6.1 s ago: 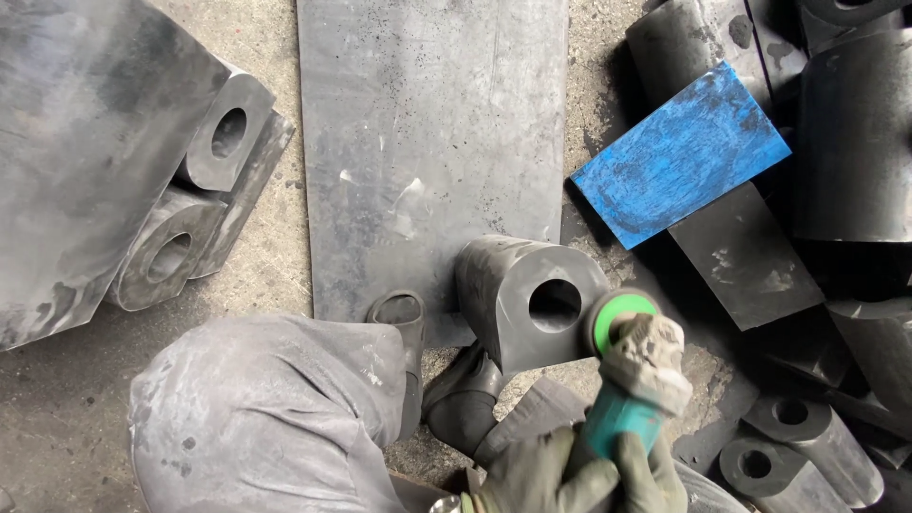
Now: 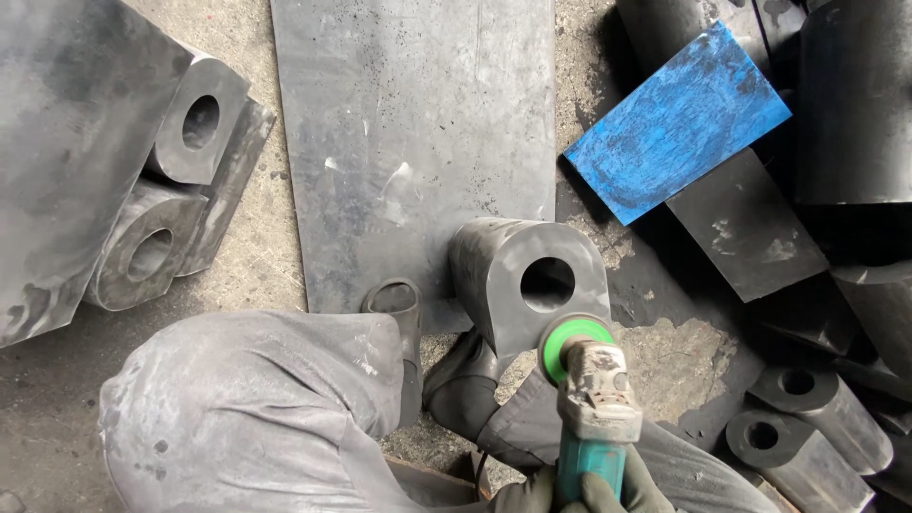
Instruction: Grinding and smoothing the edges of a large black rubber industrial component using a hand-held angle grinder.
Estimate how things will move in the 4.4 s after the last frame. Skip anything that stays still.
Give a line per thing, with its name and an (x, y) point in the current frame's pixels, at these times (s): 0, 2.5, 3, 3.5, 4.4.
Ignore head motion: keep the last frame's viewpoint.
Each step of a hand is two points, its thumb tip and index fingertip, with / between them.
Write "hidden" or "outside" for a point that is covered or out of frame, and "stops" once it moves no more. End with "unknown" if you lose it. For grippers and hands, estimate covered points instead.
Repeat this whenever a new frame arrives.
teal angle grinder with green disc: (596, 399) hidden hidden (595, 366) (483, 252)
black D-shaped rubber block with hole: (533, 285) (511, 174) (432, 164) (468, 212) (493, 232)

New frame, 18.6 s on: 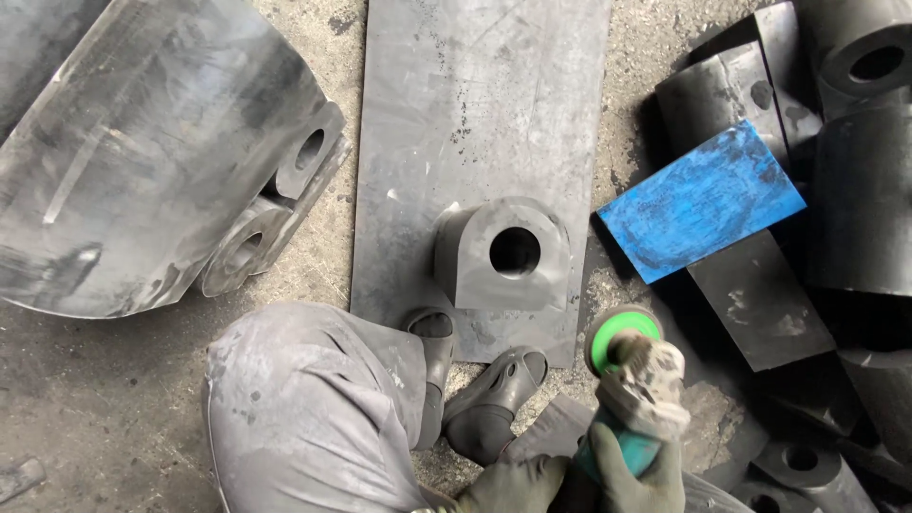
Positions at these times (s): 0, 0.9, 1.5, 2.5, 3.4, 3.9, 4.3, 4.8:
teal angle grinder with green disc: (637, 392) (525, 380) (516, 375) (499, 432) (551, 401) (562, 384) (560, 382) (552, 388)
black D-shaped rubber block with hole: (504, 255) (478, 262) (479, 258) (481, 292) (487, 294) stops
right hand: (602, 431)/(638, 399) (495, 429)/(548, 378) (496, 429)/(528, 384) (476, 479)/(529, 414) (516, 451)/(560, 401) (525, 437)/(564, 395) stops

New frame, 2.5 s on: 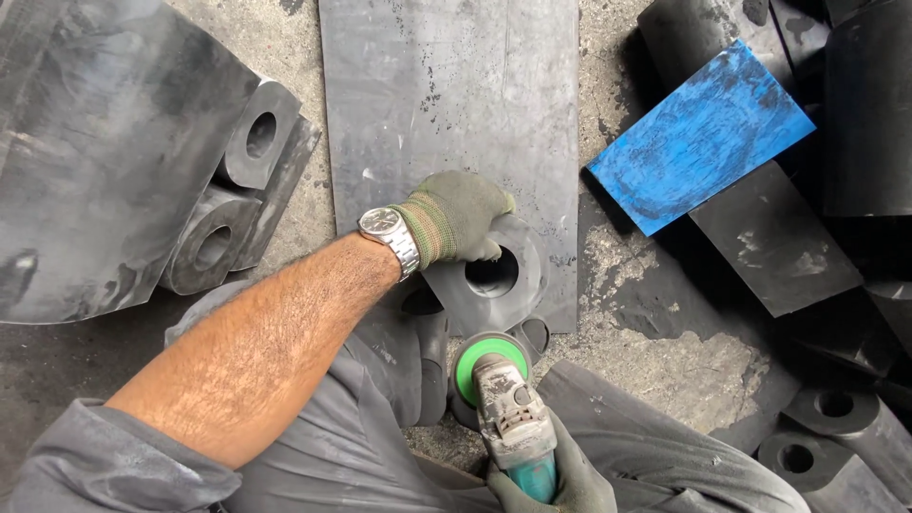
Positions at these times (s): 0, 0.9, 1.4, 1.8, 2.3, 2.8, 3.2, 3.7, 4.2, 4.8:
teal angle grinder with green disc: (512, 416) (564, 380) (572, 362) (569, 361) (562, 367) (552, 379) (549, 387) (512, 411) (502, 419) (609, 403)
left hand: (493, 255)/(499, 223) (490, 257)/(478, 218) (494, 252)/(475, 220) (490, 240)/(480, 223) (490, 239)/(479, 227) (490, 240)/(487, 232) (488, 238)/(482, 230) (489, 240)/(482, 229) (491, 237)/(484, 232) (474, 257)/(481, 235)
right hand: (490, 465)/(542, 395) (529, 434)/(574, 380) (536, 419)/(577, 373) (530, 416)/(567, 372) (529, 422)/(572, 375) (530, 427)/(566, 375) (529, 437)/(568, 383) (504, 462)/(545, 389) (502, 469)/(538, 393) (583, 457)/(624, 416)

